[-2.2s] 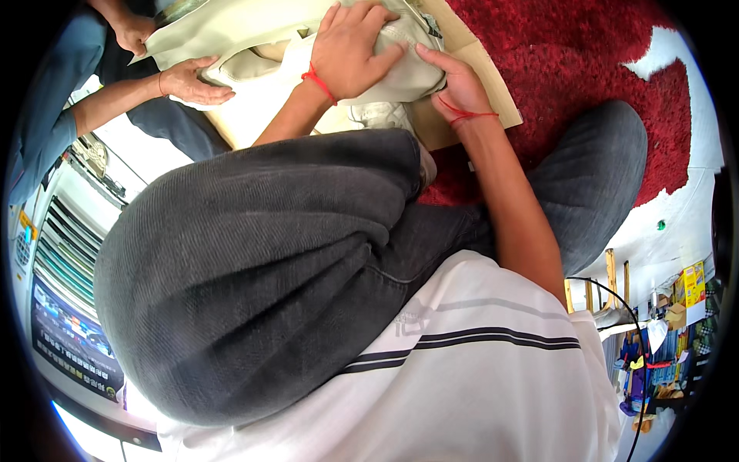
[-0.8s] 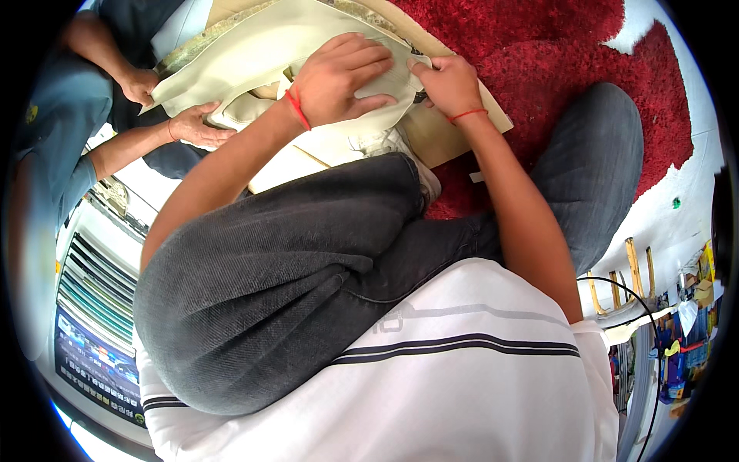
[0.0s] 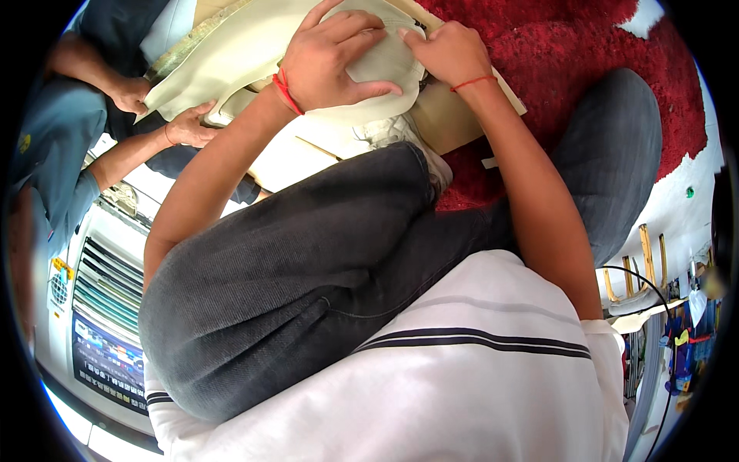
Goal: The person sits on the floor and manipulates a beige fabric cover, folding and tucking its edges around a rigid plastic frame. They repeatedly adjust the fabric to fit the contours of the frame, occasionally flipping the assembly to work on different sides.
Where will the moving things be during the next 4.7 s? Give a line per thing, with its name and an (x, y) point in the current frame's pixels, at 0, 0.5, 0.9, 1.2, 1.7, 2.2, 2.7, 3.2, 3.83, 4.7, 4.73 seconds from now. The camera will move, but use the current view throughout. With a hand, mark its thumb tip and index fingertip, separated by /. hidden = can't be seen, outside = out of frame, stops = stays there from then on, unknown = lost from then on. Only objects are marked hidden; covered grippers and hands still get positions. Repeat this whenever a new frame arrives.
plastic panel with beige fabric cover: (283, 55) (279, 59) (281, 56) (277, 65) (284, 64) (287, 78) (324, 83) (359, 83) (351, 67) stops
left hand: (392, 91)/(388, 32) (392, 82)/(380, 19) (394, 88)/(390, 28) (382, 83)/(382, 31) (387, 94)/(398, 40) (412, 68)/(366, 18) (363, 105)/(306, 91) (338, 109)/(349, 116) (394, 70)/(401, 67) (396, 71)/(410, 73) (396, 71)/(411, 75)
right hand: (403, 39)/(432, 49) (397, 42)/(430, 57) (398, 25)/(426, 26) (397, 22)/(409, 8) (430, 62)/(444, 62) (426, 67)/(440, 69) (421, 49)/(455, 48) (384, 71)/(318, 45) (388, 62)/(328, 6) (408, 68)/(353, 17) (408, 69)/(354, 17)

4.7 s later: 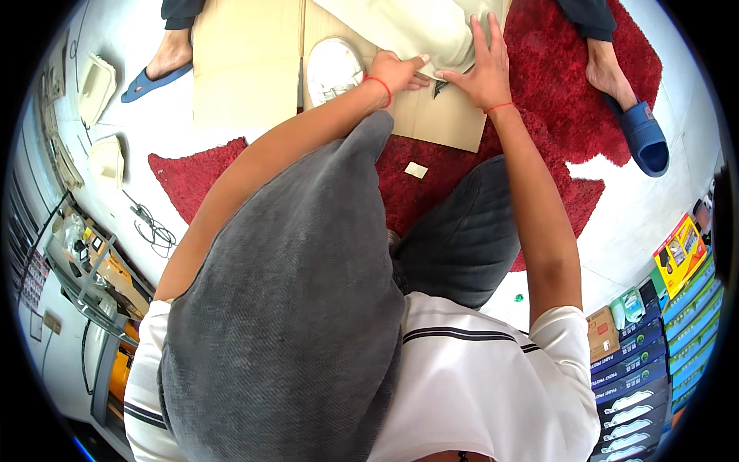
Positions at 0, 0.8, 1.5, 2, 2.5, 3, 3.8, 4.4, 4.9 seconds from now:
plastic panel with beige fabric cover: (410, 25) outside outside outside (388, 3) (393, 6) (396, 23) (415, 37) (408, 9)
left hand: (430, 58)/(422, 71) (420, 71)/(414, 86) (419, 45)/(433, 15) (417, 32)/(433, 5) (443, 17)/(432, 18) (438, 20)/(434, 20) (449, 20)/(423, 18) (443, 35)/(449, 14) (399, 45)/(418, 11)
right hand: (441, 65)/(474, 16) (452, 61)/(474, 27) (454, 35)/(451, 23) (460, 36)/(450, 19) (467, 34)/(456, 18) (446, 27)/(430, 19) (456, 23)/(449, 27) (444, 24)/(446, 27) (409, 39)/(416, 14)

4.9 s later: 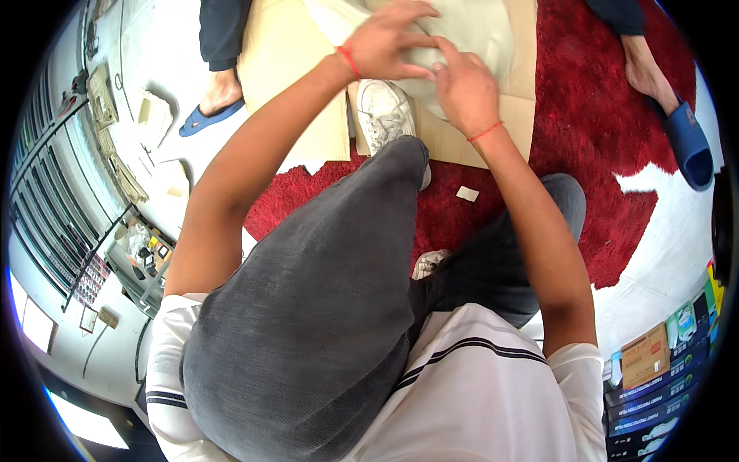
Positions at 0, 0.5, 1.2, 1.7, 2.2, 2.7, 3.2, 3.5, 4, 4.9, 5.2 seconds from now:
plastic panel with beige fabric cover: (433, 32) (428, 39) (434, 5) (431, 7) (434, 14) (432, 4) (440, 1) (437, 2) outside outside outside
left hand: (432, 71)/(443, 33) (422, 62)/(413, 24) (436, 27)/outside (429, 33)/outside (398, 37)/(408, 39) (425, 23)/(427, 21) (426, 23)/(424, 22) (426, 24)/(426, 22) (417, 26)/(418, 25) (380, 38)/(385, 38) (364, 25)/(372, 29)
right hand: (441, 63)/(443, 36) (430, 50)/(434, 36) outside/(476, 5) (444, 2)/(445, 1) outside/(437, 5) outside outside outside outside (567, 34)/(574, 26) outside/(558, 0)

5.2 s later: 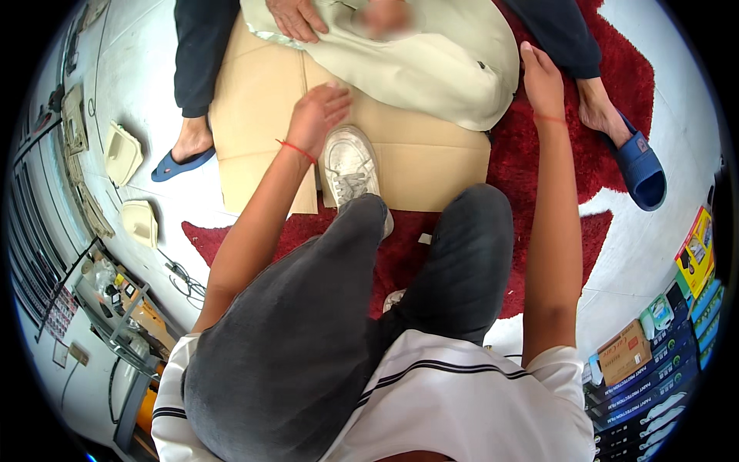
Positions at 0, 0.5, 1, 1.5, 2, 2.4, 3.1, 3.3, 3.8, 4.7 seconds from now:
plastic panel with beige fabric cover: (402, 55) (406, 59) (404, 50) (409, 43) (403, 32) (392, 45) (384, 37) (393, 33) (409, 38) (319, 44)
left hand: (332, 84)/(338, 86) (399, 88)/(388, 99) (411, 116)/(411, 119) (484, 98)/(495, 64) (483, 106)/(499, 66) (474, 133)/(486, 93) (312, 60)/(341, 61) (323, 62)/(343, 58) (331, 67)/(350, 62) (304, 21)/(341, 19)
right hand: (519, 45)/(515, 50) (510, 105)/(510, 104) (489, 110)/(496, 106) (497, 93)/(502, 101) (505, 49)/(506, 64) (482, 18)/(501, 27) (434, 40)/(439, 19) (368, 91)/(355, 66) (373, 77)/(357, 63) (410, 72)/(384, 24)

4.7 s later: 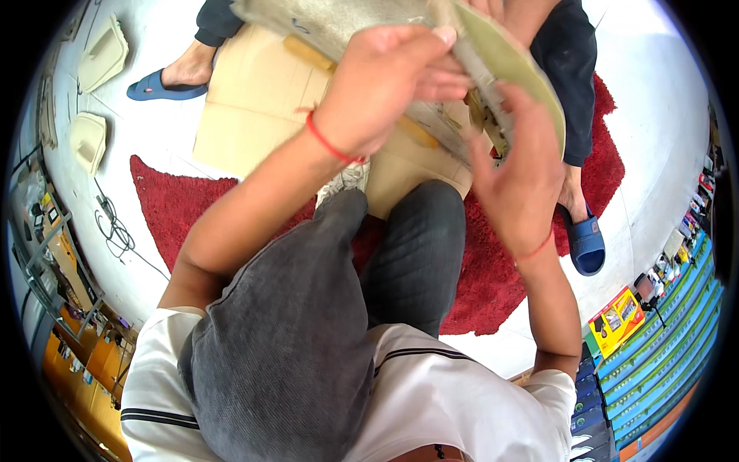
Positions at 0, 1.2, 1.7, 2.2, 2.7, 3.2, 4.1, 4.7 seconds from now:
plastic panel with beige fabric cover: (433, 55) (437, 71) (430, 69) (437, 82) (428, 72) (432, 74) (427, 79) (425, 78)
left hand: (455, 39)/(469, 53) (464, 35)/(476, 37) (436, 29)/(433, 18) (425, 36)/(423, 31) (447, 54)/(452, 47) (453, 53)/(457, 52) (458, 65)/(457, 61) (456, 56)/(460, 51)
right hand: (490, 124)/(505, 86) (507, 40)/(513, 36) (484, 30)/(496, 35) (495, 72)/(507, 65) (464, 83)/(469, 85) (462, 90)/(462, 90) (450, 74)/(460, 79) (466, 68)/(469, 74)

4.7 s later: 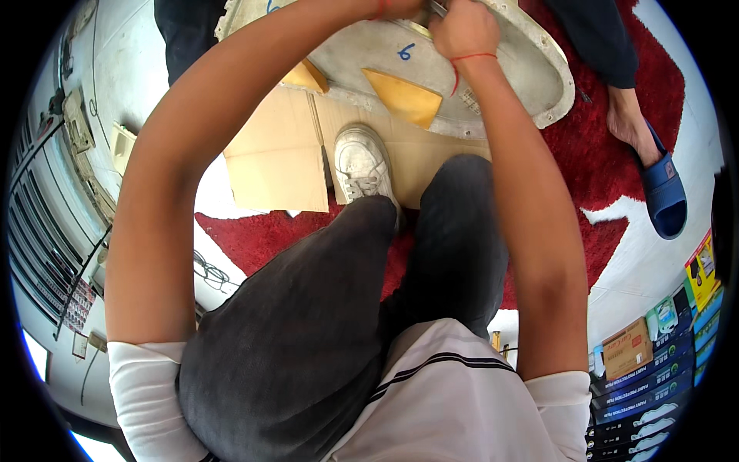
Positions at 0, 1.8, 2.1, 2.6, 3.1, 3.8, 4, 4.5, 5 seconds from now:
plastic panel with beige fabric cover: (404, 44) (415, 52) (402, 46) (401, 49) (405, 58) (386, 41) (387, 42) (389, 42) (392, 38)
left hand: (419, 5)/outside outside outside outside (431, 9)/(429, 5) outside outside outside outside
right hand: (441, 12)/(451, 15) (434, 18)/(438, 18) (443, 16)/(442, 15) (443, 9)/(447, 14) (459, 23)/(457, 17) (435, 15)/(439, 1) (418, 6)/outside outside outside

